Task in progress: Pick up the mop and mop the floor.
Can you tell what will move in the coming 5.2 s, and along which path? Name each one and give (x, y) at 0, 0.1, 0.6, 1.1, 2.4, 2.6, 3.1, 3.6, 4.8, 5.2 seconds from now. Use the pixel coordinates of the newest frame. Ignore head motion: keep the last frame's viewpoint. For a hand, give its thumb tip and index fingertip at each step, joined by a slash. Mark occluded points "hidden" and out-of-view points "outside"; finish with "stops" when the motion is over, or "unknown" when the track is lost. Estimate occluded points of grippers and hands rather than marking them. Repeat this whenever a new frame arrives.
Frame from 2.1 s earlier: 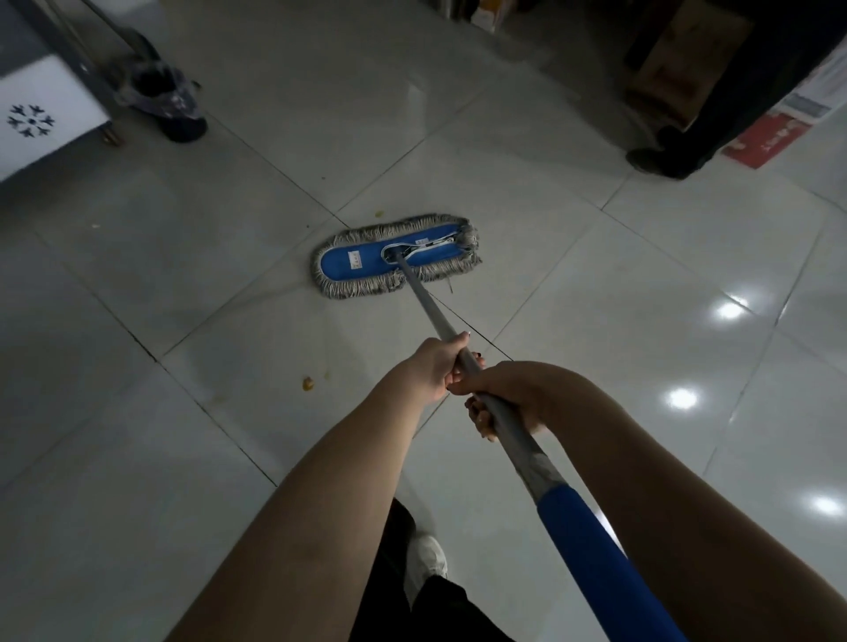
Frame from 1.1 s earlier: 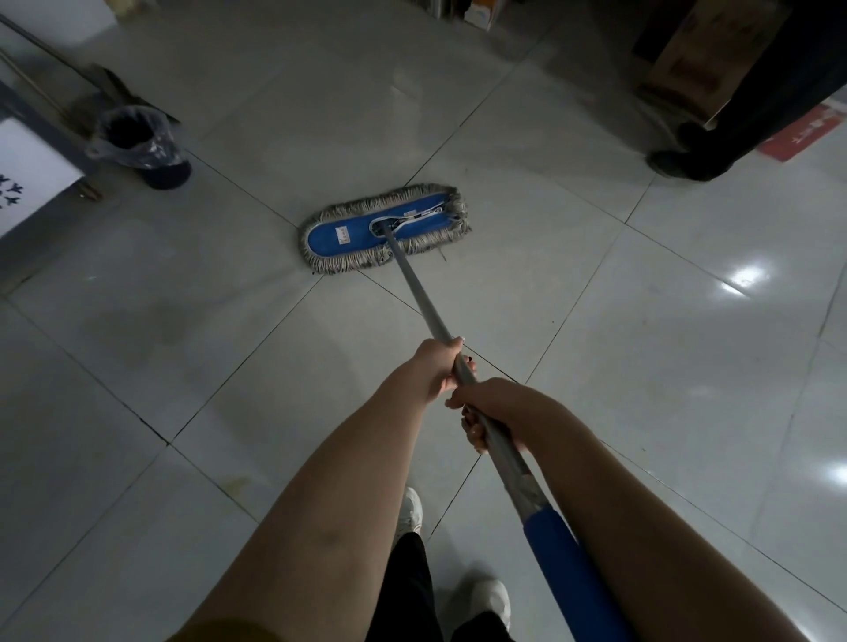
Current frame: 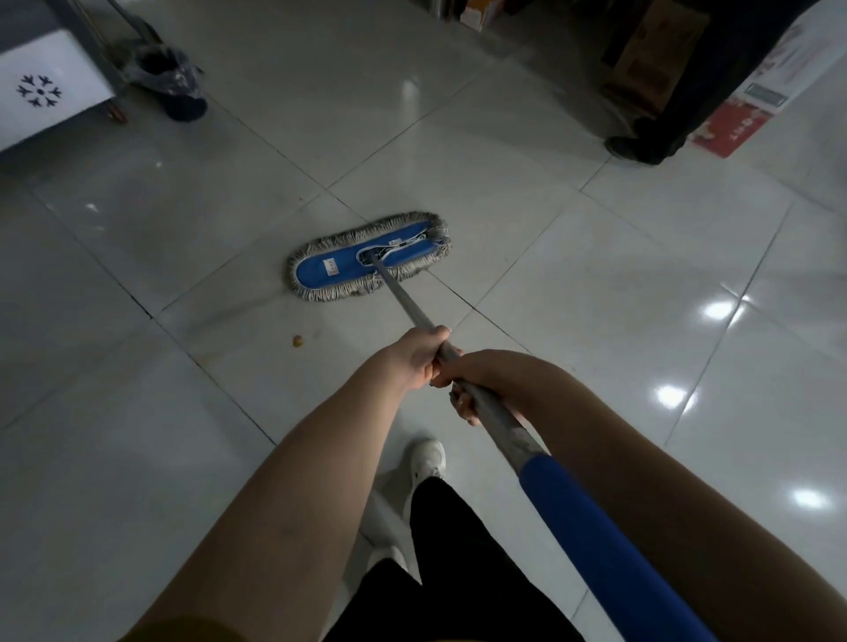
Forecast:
blue flat mop with metal pole: (421, 319) (413, 353) (445, 529) outside (411, 638) (367, 545) (360, 510) outside (167, 539) (145, 410)
left hand: (446, 333)/(449, 346) (441, 364)/(446, 380) (484, 528)/(487, 538) outside (449, 602)/(453, 620) (412, 525)/(409, 537) (402, 488)/(398, 501) outside (245, 522)/(236, 553) (218, 413)/(201, 431)
right hand: (434, 390)/(446, 389) (424, 432)/(437, 430) outside outside outside outside outside outside (173, 607)/outside (158, 463)/(154, 492)

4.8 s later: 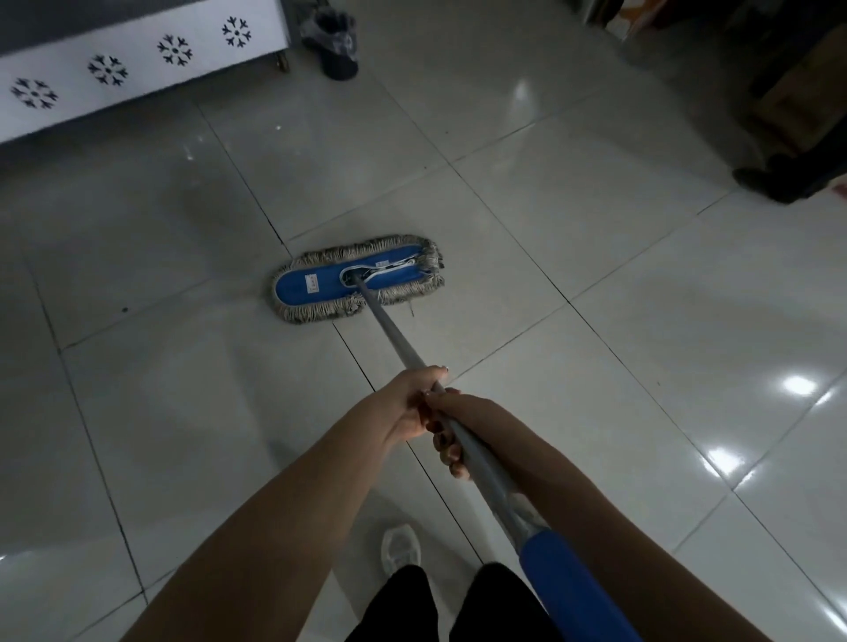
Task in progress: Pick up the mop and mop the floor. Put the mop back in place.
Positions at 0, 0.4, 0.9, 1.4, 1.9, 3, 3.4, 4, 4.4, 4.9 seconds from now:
blue flat mop with metal pole: (410, 357) (394, 265) (363, 132) (329, 33) outside outside outside outside outside outside
left hand: (448, 372)/(447, 389) (431, 288)/(425, 295) (388, 163)/(378, 162) (349, 63)/(343, 71) outside outside outside outside outside outside
right hand: (422, 401)/(435, 429) (407, 302)/(415, 316) (360, 151)/(357, 165) (315, 36)/(307, 46) outside outside outside outside outside outside

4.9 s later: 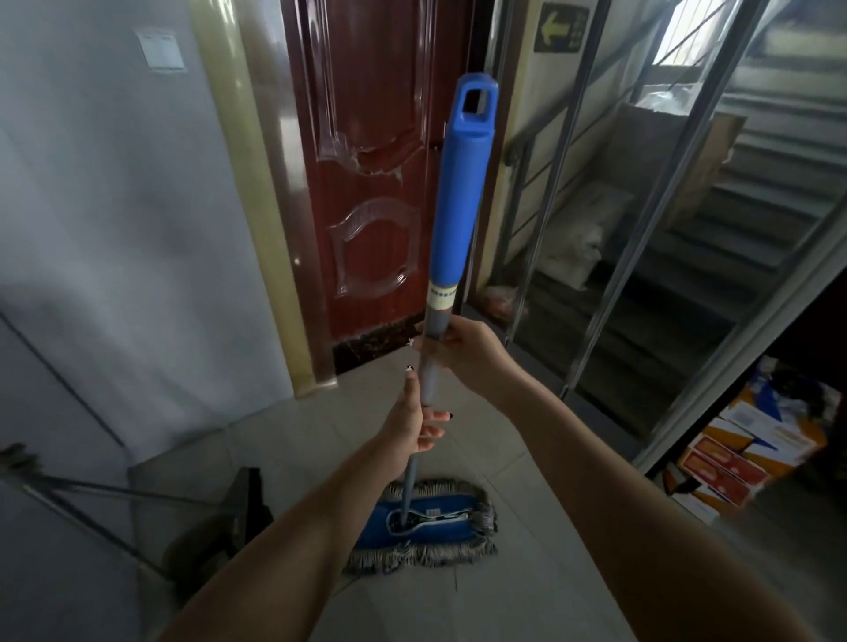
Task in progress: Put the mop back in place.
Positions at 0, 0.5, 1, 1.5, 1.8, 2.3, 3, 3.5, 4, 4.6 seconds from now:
blue flat mop with metal pole: (427, 381) (408, 366) (413, 336) (418, 302) (407, 266) (350, 211) (240, 161) (164, 165) (119, 201) (66, 225)
left hand: (406, 369)/(432, 398) (417, 346)/(417, 347) (432, 295)/(423, 314) (427, 259)/(435, 261) (411, 199)/(424, 210) (343, 143)/(361, 161) (217, 101)/(236, 118) (135, 100)/(160, 118) (95, 159)/(119, 173) (29, 178)/(50, 180)
right hand: (411, 343)/(420, 340) (392, 295)/(388, 291) (412, 257)/(399, 272) (417, 202)/(420, 228) (401, 128)/(401, 165) (325, 64)/(320, 111) (188, 25)/(190, 70) (107, 37)/(110, 71) (69, 111)/(71, 136) outside/(9, 174)

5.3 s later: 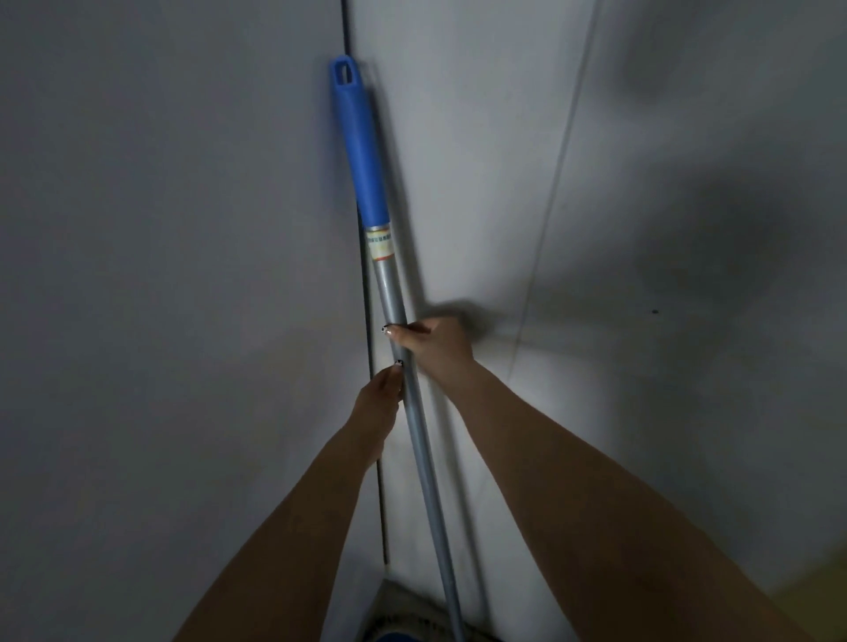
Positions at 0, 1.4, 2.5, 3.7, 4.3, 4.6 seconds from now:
blue flat mop with metal pole: (412, 397) (429, 442) outside stops
left hand: (396, 364)/(417, 373) (365, 438)/(340, 417) outside outside outside outside
right hand: (383, 329)/(393, 339) (430, 398)/(430, 399) outside outside outside outside

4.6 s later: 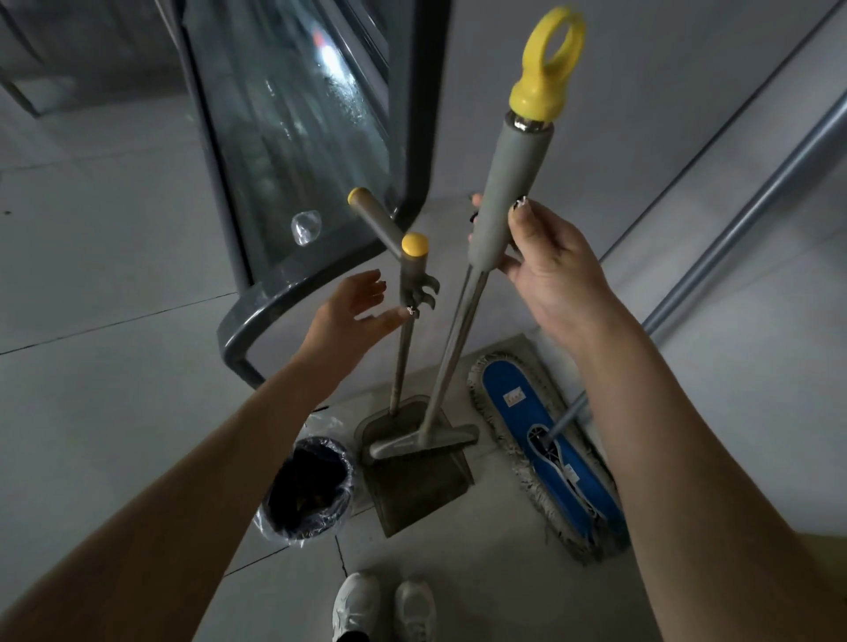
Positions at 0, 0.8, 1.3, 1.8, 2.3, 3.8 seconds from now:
gray broom with yellow loop: (466, 304) (414, 278) (429, 278) (433, 285) (429, 290) (423, 307)
left hand: (410, 313)/(381, 273) (444, 328)/(412, 266) (442, 315)/(415, 269) (441, 317)/(414, 271) (439, 316)/(412, 269) (412, 319)/(392, 279)
right hand: (506, 194)/(470, 202) (467, 192)/(440, 183) (467, 198)/(440, 191) (433, 286)/(407, 213) (436, 290)/(407, 225) (426, 290)/(426, 250)

